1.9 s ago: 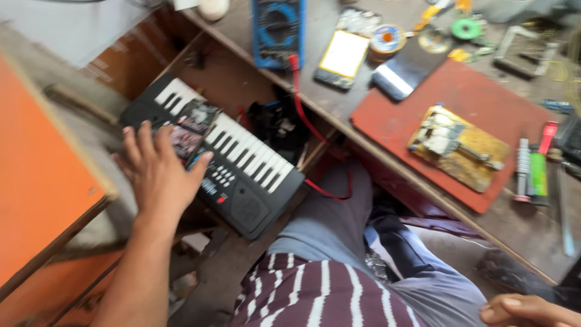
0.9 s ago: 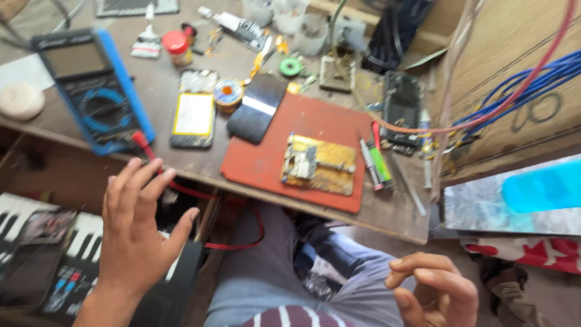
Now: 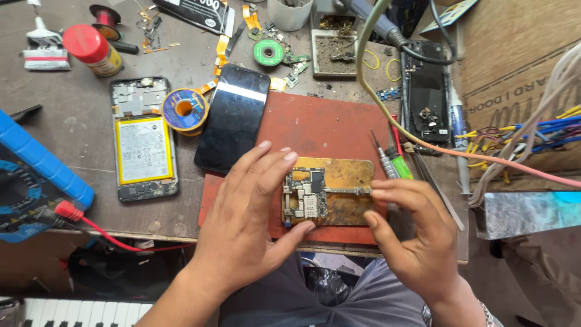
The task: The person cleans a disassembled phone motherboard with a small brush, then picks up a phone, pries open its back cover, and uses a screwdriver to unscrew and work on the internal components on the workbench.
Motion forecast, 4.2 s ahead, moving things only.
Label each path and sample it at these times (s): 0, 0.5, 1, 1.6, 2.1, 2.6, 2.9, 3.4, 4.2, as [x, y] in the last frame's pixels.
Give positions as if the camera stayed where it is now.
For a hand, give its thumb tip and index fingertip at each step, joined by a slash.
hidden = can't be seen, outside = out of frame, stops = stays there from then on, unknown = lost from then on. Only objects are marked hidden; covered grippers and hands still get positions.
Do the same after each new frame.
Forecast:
left hand: [308, 226]/[291, 154] [315, 231]/[303, 164] stops
right hand: [369, 213]/[381, 192] [354, 204]/[358, 190] [358, 206]/[352, 198] [359, 203]/[361, 193] [356, 191]/[367, 186] [363, 188]/[380, 194] [363, 185]/[385, 194] [367, 194]/[385, 185] [349, 203]/[355, 183]

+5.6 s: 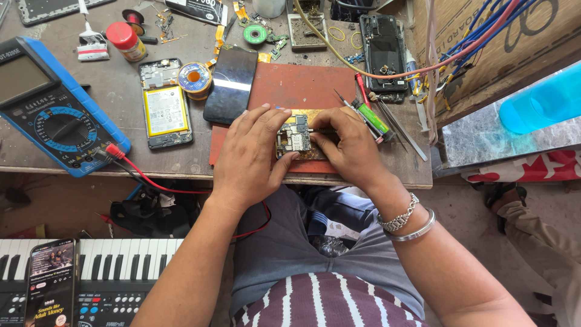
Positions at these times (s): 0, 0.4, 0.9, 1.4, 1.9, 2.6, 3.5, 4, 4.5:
phone motherboard: [294, 134] [294, 134] [293, 134] [294, 137] [294, 140] [351, 126] [361, 130] [358, 130] [343, 132]
gold circuit board holder: [312, 134] [311, 135] [309, 135] [313, 133] [309, 139] [313, 135] [309, 102] [311, 82] [309, 85]
left hand: [293, 155]/[286, 109] [294, 155]/[284, 106] [292, 157]/[278, 98] [287, 157]/[279, 107] [294, 160]/[271, 105] [297, 150]/[287, 100] [296, 98]/[287, 97] [298, 75]/[290, 73] [307, 106]/[302, 88]
right hand: [313, 136]/[318, 123] [315, 136]/[321, 127] [314, 137]/[320, 128] [315, 138]/[325, 116] [302, 161]/[315, 120] [348, 152]/[392, 113] [344, 154]/[388, 118] [341, 152]/[385, 117] [320, 158]/[363, 118]

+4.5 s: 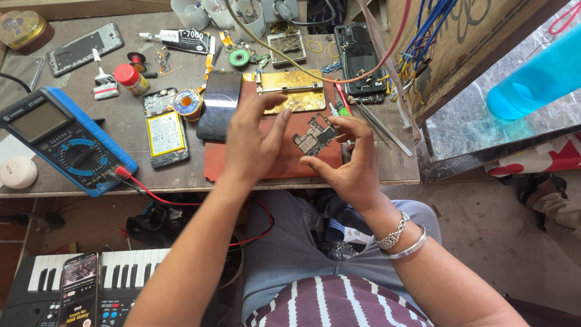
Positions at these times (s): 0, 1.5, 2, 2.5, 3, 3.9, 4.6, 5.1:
phone motherboard: [315, 135] [285, 139] [283, 137] [284, 139] [285, 141] [289, 144] stops
thin metal scraper with taped tip: [367, 118] [367, 118] [367, 118] [367, 118] [367, 118] [367, 118] [367, 118] [383, 110]
left hand: [287, 114]/[280, 98] [276, 159]/[266, 119] [279, 158]/[266, 114] [278, 158]/[266, 116] [277, 159]/[266, 121] [279, 162]/[272, 123] [289, 168]/[280, 141] [285, 165]/[280, 139]
right hand: [304, 162]/[337, 120] [302, 160]/[303, 147] [305, 165]/[306, 138] [304, 163]/[310, 130] [295, 177]/[285, 149] [326, 157]/[335, 153] [376, 128]/[374, 116] [387, 118]/[392, 104]

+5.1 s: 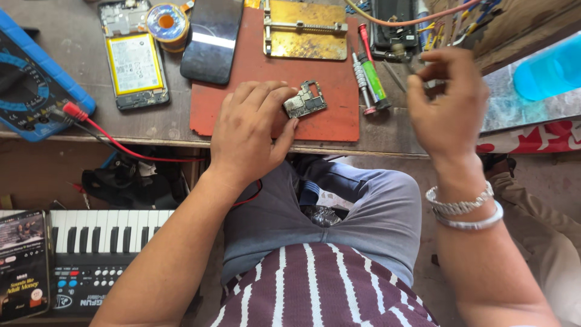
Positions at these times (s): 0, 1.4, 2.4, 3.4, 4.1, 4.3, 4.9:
thin metal scraper with taped tip: [413, 71] [359, 139] [351, 133] [348, 136] stops
left hand: [292, 123]/[293, 90] [289, 121]/[289, 80] [288, 121]/[287, 77] [287, 121]/[289, 80] stops
right hand: [413, 82]/[426, 65] [343, 132]/[345, 123] [335, 126]/[334, 118] [332, 130]/[331, 123] stops

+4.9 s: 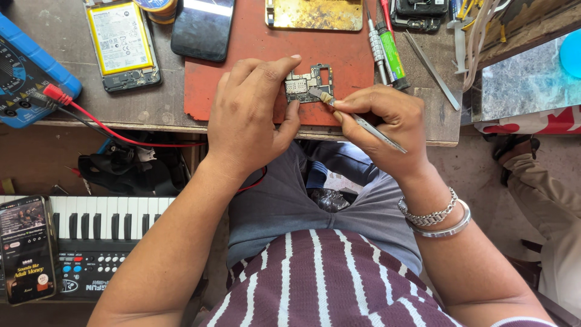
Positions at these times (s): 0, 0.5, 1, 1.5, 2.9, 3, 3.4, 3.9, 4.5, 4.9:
thin metal scraper with taped tip: [359, 120] [354, 120] [351, 121] [349, 122] [346, 124] [345, 123] [346, 124] [347, 125] [349, 124] [349, 121]
right hand: [340, 112]/[339, 104] [337, 110]/[340, 103] [336, 113]/[338, 105] [331, 115]/[336, 107] [330, 115]/[334, 107] [329, 116]/[332, 107] [331, 115]/[334, 106] [331, 117]/[334, 109] [332, 116]/[334, 109] [335, 113]/[336, 106]

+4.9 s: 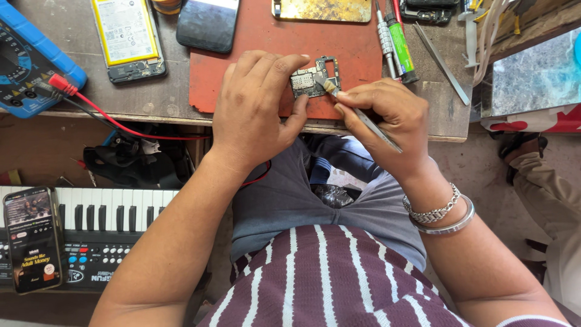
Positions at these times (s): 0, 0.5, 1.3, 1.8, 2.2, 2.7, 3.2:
phone motherboard: [314, 78] [314, 78] [310, 73] [310, 75] [311, 75] [313, 74] [306, 59]
thin metal scraper with taped tip: [358, 114] [360, 113] [355, 117] [349, 121] [345, 120] [379, 114] [389, 104]
left hand: [301, 96]/[303, 56] [302, 96]/[303, 56] [303, 97]/[298, 51] [303, 97]/[299, 51] [304, 96]/[299, 51] [301, 98]/[303, 56] [278, 86]/[293, 80]
right hand: [343, 106]/[344, 99] [344, 106]/[345, 98] [338, 108]/[347, 101] [332, 111]/[340, 103] [331, 111]/[337, 104] [362, 102]/[372, 98] [368, 88]/[378, 82]

